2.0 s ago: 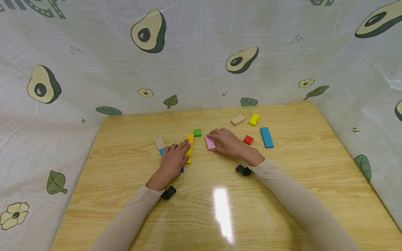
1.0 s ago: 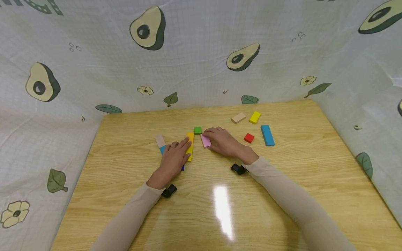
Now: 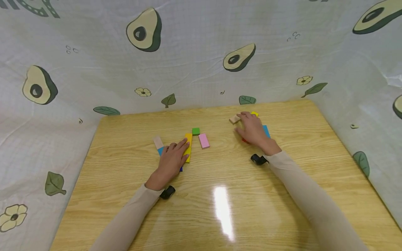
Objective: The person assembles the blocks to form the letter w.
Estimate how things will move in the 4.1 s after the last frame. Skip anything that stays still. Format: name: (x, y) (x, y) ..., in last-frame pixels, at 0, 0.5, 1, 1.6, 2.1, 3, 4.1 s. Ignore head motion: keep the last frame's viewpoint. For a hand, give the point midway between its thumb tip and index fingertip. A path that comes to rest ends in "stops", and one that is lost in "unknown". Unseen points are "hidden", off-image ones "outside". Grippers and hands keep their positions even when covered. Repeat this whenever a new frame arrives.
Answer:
plain wooden block: (235, 119) (235, 119) (234, 120) (228, 126) (222, 143) (209, 159) (209, 155)
right hand: (238, 122) (239, 119) (235, 119) (229, 126) (223, 144) (210, 161) (210, 158)

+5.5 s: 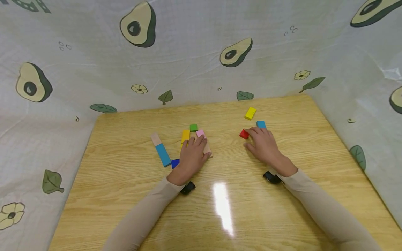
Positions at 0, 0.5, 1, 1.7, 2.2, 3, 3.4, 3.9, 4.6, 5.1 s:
red square block: (244, 135) (242, 135) (233, 141) (218, 158) stops
long light blue block: (261, 125) (261, 125) (261, 125) (261, 125) (261, 125) (261, 125) (261, 130) (261, 132) (243, 139) (231, 144)
right hand: (247, 138) (243, 136) (234, 142) (218, 161) (220, 158) (253, 129) (259, 129) (262, 132) (246, 140) (233, 144)

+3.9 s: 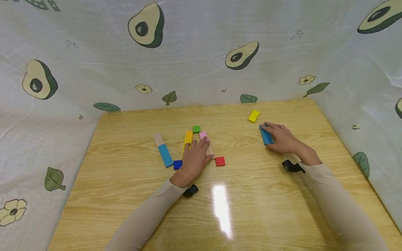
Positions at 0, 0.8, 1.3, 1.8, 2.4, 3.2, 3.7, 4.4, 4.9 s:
long light blue block: (266, 135) (248, 142) (236, 146) (231, 147) (228, 147) stops
right hand: (266, 136) (249, 142) (236, 146) (232, 147) (228, 147) (229, 146) (247, 126) (255, 117) (251, 117)

